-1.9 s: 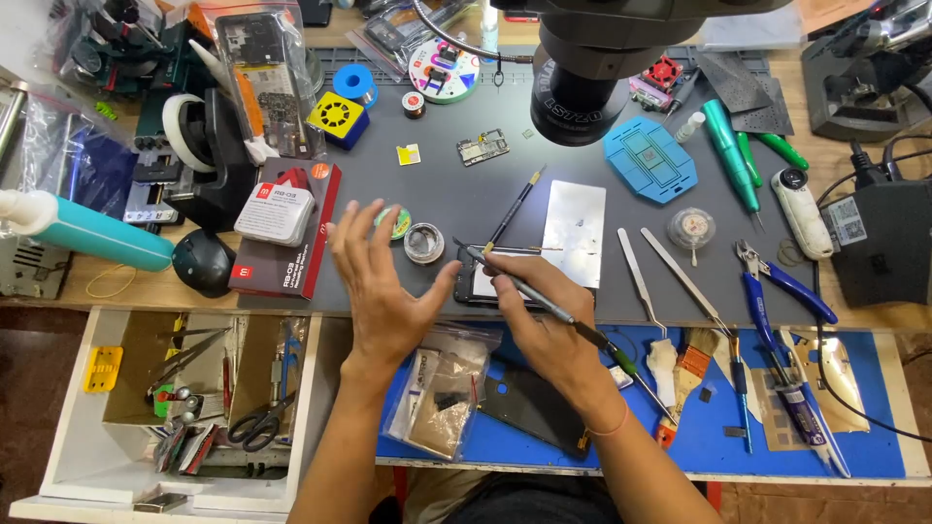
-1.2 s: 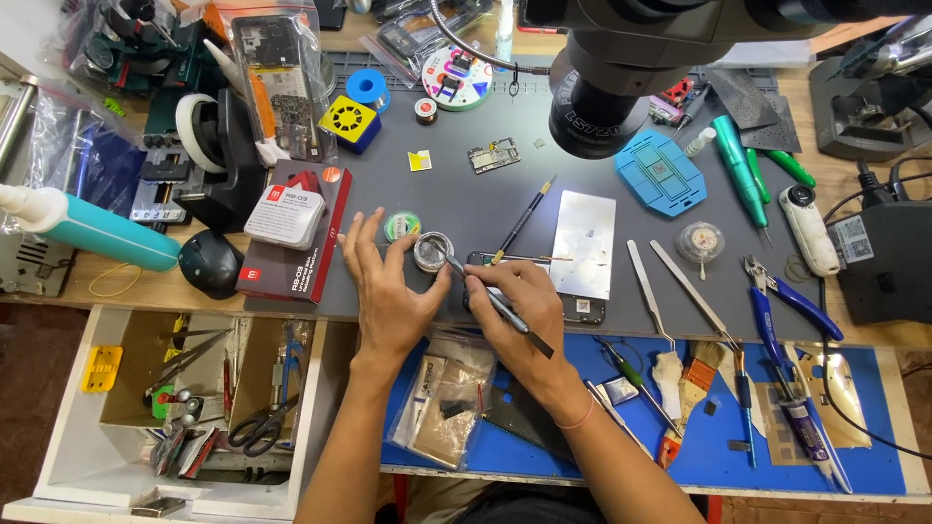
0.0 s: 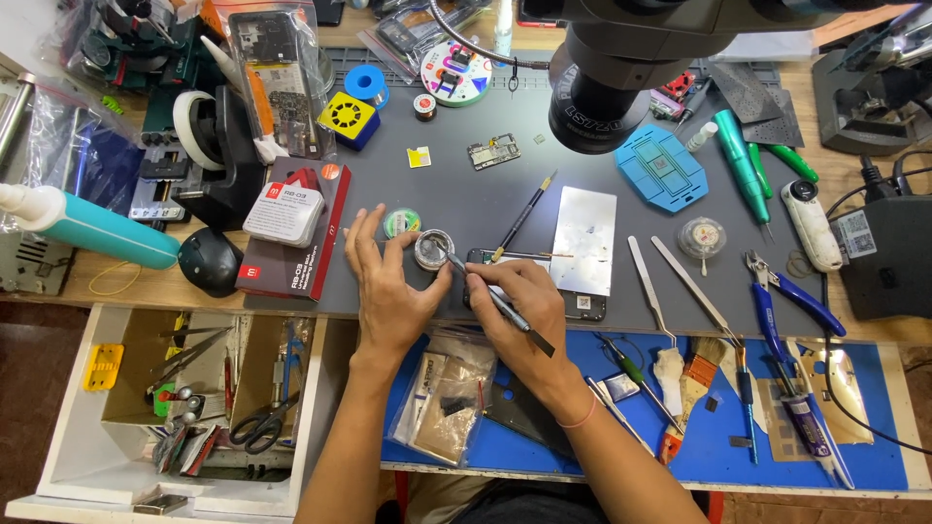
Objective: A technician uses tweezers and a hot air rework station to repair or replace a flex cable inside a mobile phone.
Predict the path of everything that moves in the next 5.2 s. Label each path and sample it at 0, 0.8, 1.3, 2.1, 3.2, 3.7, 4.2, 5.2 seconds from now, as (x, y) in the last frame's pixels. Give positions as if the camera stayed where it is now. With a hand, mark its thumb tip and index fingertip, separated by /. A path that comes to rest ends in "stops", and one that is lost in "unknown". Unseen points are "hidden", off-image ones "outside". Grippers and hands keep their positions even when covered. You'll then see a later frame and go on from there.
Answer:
double-ended metal spatula: (495, 298) (537, 282) (551, 282) (585, 348) (493, 210) stops
curved-tip silver tweezers: (647, 285) (647, 285) (647, 285) (647, 285) (706, 259) (650, 256) (632, 262) (630, 262)
left hand: (446, 264)/(417, 237) (450, 262)/(418, 237) (446, 260)/(415, 232) (586, 389)/(596, 333) (534, 241)/(529, 213) (531, 235)/(525, 206) (536, 241)/(527, 206) (532, 238)/(514, 203)
right hand: (472, 279)/(468, 267) (530, 265)/(505, 260) (541, 267)/(532, 262) (601, 371)/(591, 357) (666, 272)/(688, 255) (614, 256)/(628, 246) (604, 264)/(620, 255) (600, 262)/(615, 255)

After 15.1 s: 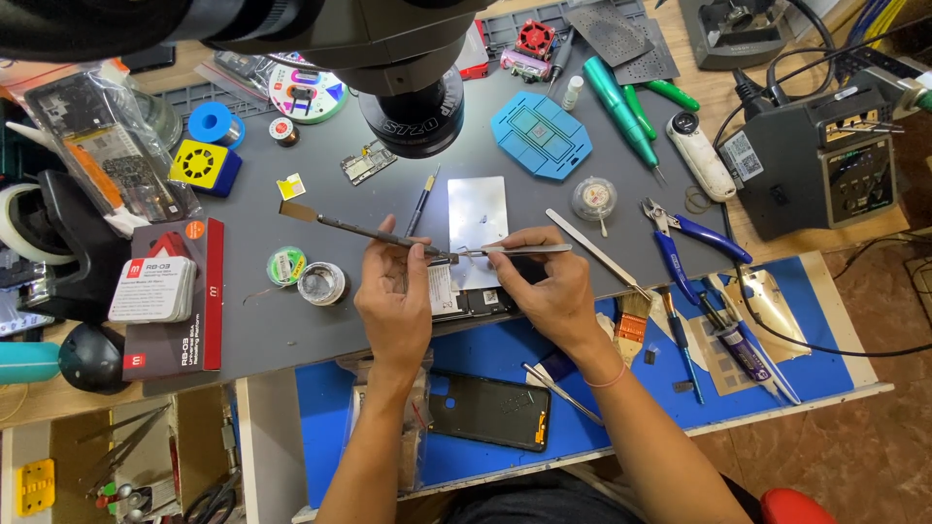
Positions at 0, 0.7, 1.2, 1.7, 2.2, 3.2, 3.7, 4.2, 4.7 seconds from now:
double-ended metal spatula: (367, 233) (367, 233) (367, 234) (365, 234) (359, 237) (249, 248) (262, 292) (270, 287) (270, 287)
curved-tip silver tweezers: (515, 249) (515, 249) (515, 249) (515, 249) (517, 250) (580, 240) (552, 272) (592, 247) (592, 247)
straight silver tweezers: (597, 255) (597, 255) (597, 255) (597, 255) (597, 255) (597, 255) (597, 255) (624, 295) (521, 419)
left hand: (416, 250)/(394, 221) (417, 252)/(393, 221) (418, 251)/(394, 220) (414, 251)/(391, 221) (410, 252)/(387, 221) (276, 299)/(259, 269) (267, 330)/(252, 304) (240, 305)/(230, 289) (497, 380)/(507, 339)
right hand: (496, 255)/(508, 244) (494, 256)/(508, 245) (496, 256)/(508, 246) (496, 255)/(508, 247) (497, 255)/(509, 244) (562, 249)/(582, 294) (558, 247)/(573, 227) (630, 260)/(629, 252) (522, 372)/(522, 369)

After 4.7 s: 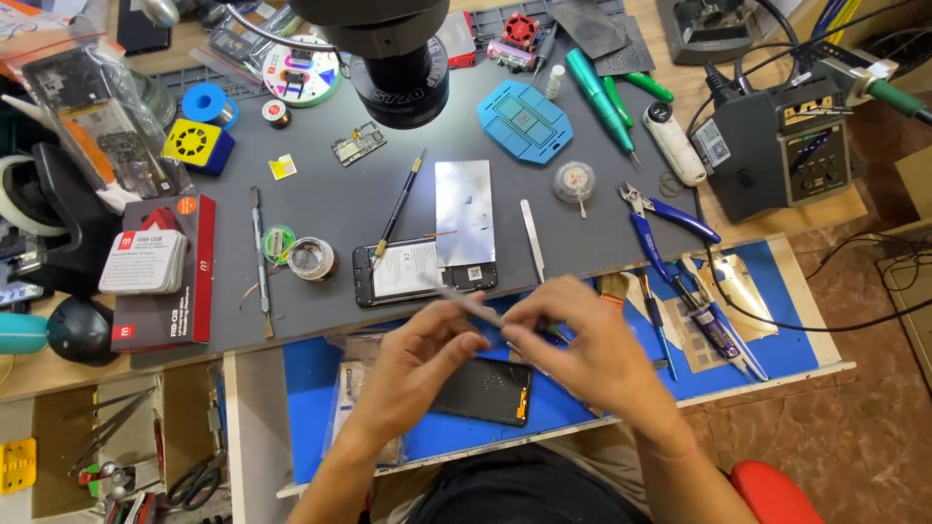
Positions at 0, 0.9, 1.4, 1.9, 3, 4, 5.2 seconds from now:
straight silver tweezers: (488, 314) (374, 236) (381, 226) (386, 224) (314, 193) (351, 207) (352, 202)
left hand: (478, 342)/(489, 305) (403, 262)/(398, 243) (413, 260)/(405, 243) (416, 262)/(409, 243) (325, 207)/(322, 201) (390, 238)/(385, 223) (389, 233)/(386, 227)
right hand: (502, 334)/(501, 331) (539, 236)/(540, 210) (520, 241)/(518, 219) stops

